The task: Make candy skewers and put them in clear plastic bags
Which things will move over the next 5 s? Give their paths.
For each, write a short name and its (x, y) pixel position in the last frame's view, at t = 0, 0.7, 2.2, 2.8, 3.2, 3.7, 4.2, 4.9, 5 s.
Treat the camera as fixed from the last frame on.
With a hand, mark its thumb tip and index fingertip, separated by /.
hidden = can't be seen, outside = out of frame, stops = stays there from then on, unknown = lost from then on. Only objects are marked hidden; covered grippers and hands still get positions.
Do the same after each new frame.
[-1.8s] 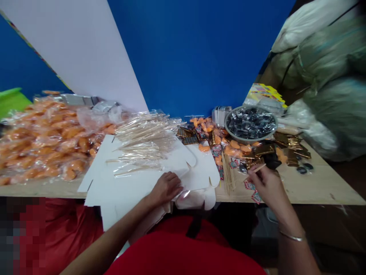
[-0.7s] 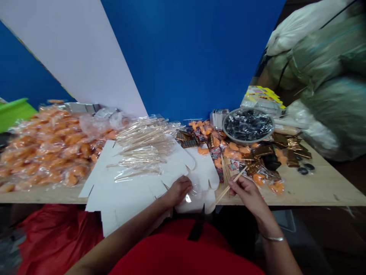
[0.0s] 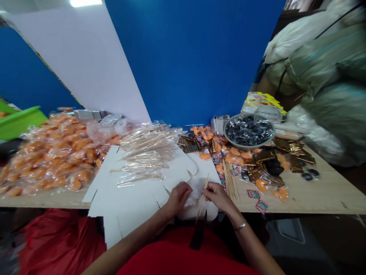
small bunch of wooden skewers: (203, 197) (216, 177) (197, 167) (188, 191) (186, 192) (185, 198) (178, 211) (172, 212) (132, 189)
clear plastic bag: (194, 197) (190, 200) (179, 199) (184, 195) (183, 196) (185, 199) (179, 209) (174, 209) (132, 189)
left hand: (191, 189)/(191, 195) (184, 183)/(189, 189) (193, 176)/(195, 181) (193, 172)/(199, 177) (194, 169)/(198, 173) (196, 177)/(198, 184) (201, 183)/(199, 182) (180, 187)/(183, 188) (162, 178)/(163, 177)
right hand: (202, 189)/(205, 194) (224, 170)/(223, 174) (207, 168)/(210, 148) (194, 170)/(193, 167) (198, 167)/(197, 167) (201, 172)/(198, 175) (204, 175)/(200, 178) (211, 180)/(209, 183) (226, 175)/(226, 179)

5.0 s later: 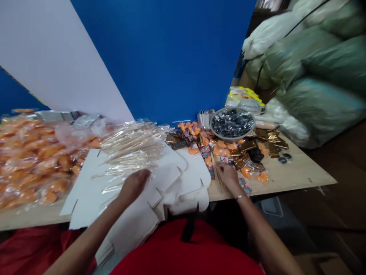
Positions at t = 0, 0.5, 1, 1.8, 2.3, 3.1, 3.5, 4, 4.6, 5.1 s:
small bunch of wooden skewers: (117, 196) (107, 195) (112, 192) stops
clear plastic bag: (117, 196) (107, 195) (112, 192) stops
small bunch of wooden skewers: hidden hidden hidden (221, 174) (225, 174) (238, 161) (247, 175) (197, 203) (191, 195) (206, 177)
clear plastic bag: hidden hidden hidden hidden hidden hidden (179, 193) (184, 204) (186, 204) (190, 186)
left hand: (150, 179)/(152, 179) (139, 174)/(141, 174) (141, 176)/(137, 171) (160, 187)/(159, 180) (167, 197)/(169, 193) (160, 194)/(162, 193) (174, 195)/(174, 196) (182, 189)/(181, 192) (182, 204)/(182, 191) (185, 191)/(187, 177)
right hand: (214, 169)/(215, 173) (218, 169)/(220, 175) (218, 170)/(221, 176) (220, 174)/(223, 177) (220, 179)/(224, 180) (229, 171)/(231, 172) (236, 183)/(237, 186) (192, 199)/(192, 201) (186, 195)/(186, 194) (202, 178)/(202, 178)

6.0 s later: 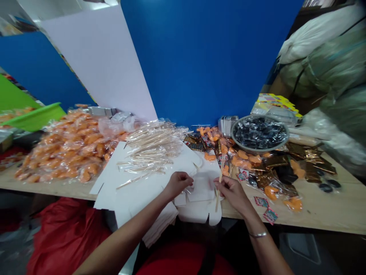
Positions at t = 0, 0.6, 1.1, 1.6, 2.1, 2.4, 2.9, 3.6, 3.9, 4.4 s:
small bunch of wooden skewers: (220, 182) (208, 170) (206, 174) (197, 183) (206, 173) (248, 169) (225, 173) (199, 205) (198, 206) (199, 213)
clear plastic bag: (199, 186) (193, 183) (191, 185) (187, 188) (191, 185) (204, 183) (204, 194) (198, 205) (198, 206) (200, 212)
left hand: (194, 180)/(193, 184) (187, 190)/(188, 184) (186, 190)/(187, 183) (186, 187)/(186, 175) (187, 194)/(192, 173) (188, 195)/(194, 174) (212, 188)/(216, 193) (207, 179)/(210, 181) (211, 185)/(212, 193) (212, 187)/(213, 193)
right hand: (214, 184)/(213, 184) (203, 174)/(201, 175) (197, 178)/(194, 177) (189, 184)/(186, 186) (194, 178)/(195, 179) (231, 172)/(231, 172) (240, 168)/(244, 149) (213, 175)/(211, 171) (209, 182)/(202, 180) (229, 181)/(227, 174)

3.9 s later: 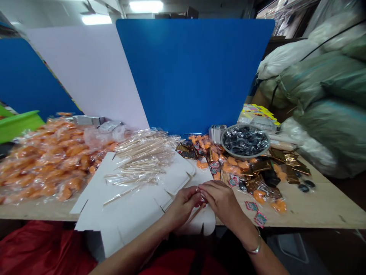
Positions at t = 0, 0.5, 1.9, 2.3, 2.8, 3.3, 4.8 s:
small bunch of wooden skewers: (193, 217) (195, 224) (142, 188) (134, 196) stops
clear plastic bag: (193, 217) (196, 223) (142, 188) (134, 196) stops
small bunch of wooden skewers: hidden hidden hidden (225, 190) (236, 192) (243, 190) (199, 204)
clear plastic bag: hidden hidden hidden hidden hidden (199, 195) (190, 200)
left hand: (205, 194)/(206, 202) (206, 196)/(207, 202) (162, 171)/(162, 172) (157, 174)/(159, 171) (155, 181)/(159, 177) (194, 191)/(193, 191) (188, 186)/(188, 191)
right hand: (203, 191)/(197, 189) (222, 188)/(220, 182) (221, 178)/(224, 184) (224, 180)/(225, 185) (237, 184)/(238, 187) (242, 189)/(242, 190) (196, 188)/(196, 193)

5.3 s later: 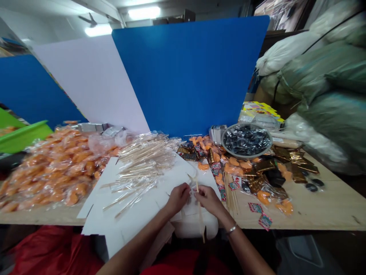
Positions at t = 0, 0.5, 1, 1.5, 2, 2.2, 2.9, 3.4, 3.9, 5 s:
small bunch of wooden skewers: (200, 209) (200, 205) (214, 182) (213, 184) (202, 187) (199, 190) (226, 177) (221, 183) (215, 176) (192, 179)
clear plastic bag: (191, 203) (191, 205) (197, 202) (198, 204) (194, 204) (192, 204) (202, 191) (203, 206) (197, 203) (180, 209)
left hand: (190, 192)/(191, 194) (189, 191)/(191, 196) (189, 197)/(190, 197) (189, 197)/(191, 196) (190, 196)/(192, 197) (189, 194)/(191, 195) (191, 209)/(192, 189) (207, 196)/(211, 205) (197, 192)/(203, 199) (189, 188)/(190, 195)
right hand: (196, 194)/(194, 195) (195, 198)/(194, 201) (214, 178)/(211, 181) (215, 181)/(212, 182) (200, 187)/(197, 186) (195, 191)/(193, 193) (217, 182)/(217, 188) (221, 177)/(219, 176) (249, 166)/(251, 166) (196, 224)/(196, 222)

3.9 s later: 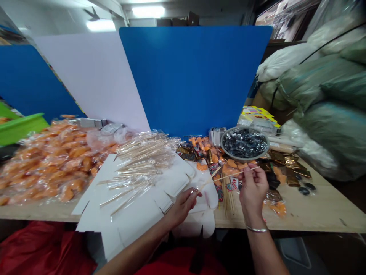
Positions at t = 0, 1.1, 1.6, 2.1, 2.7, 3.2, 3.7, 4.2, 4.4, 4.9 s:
small bunch of wooden skewers: (214, 176) (191, 178) (197, 174) (209, 176) (214, 177) (208, 186) (202, 205) (196, 220) (199, 223) (201, 219)
clear plastic bag: (196, 202) (178, 208) (181, 204) (192, 211) (196, 208) (199, 209) (203, 204) (200, 211) (201, 214) (203, 216)
left hand: (196, 191)/(201, 198) (187, 187)/(188, 194) (194, 188)/(193, 193) (202, 192)/(204, 197) (204, 192)/(208, 200) (198, 191)/(209, 191) (205, 185)/(209, 187) (204, 183)/(208, 185) (205, 186)/(208, 194) (211, 188)/(213, 193)
right hand: (248, 168)/(249, 167) (193, 223)/(193, 222) unknown

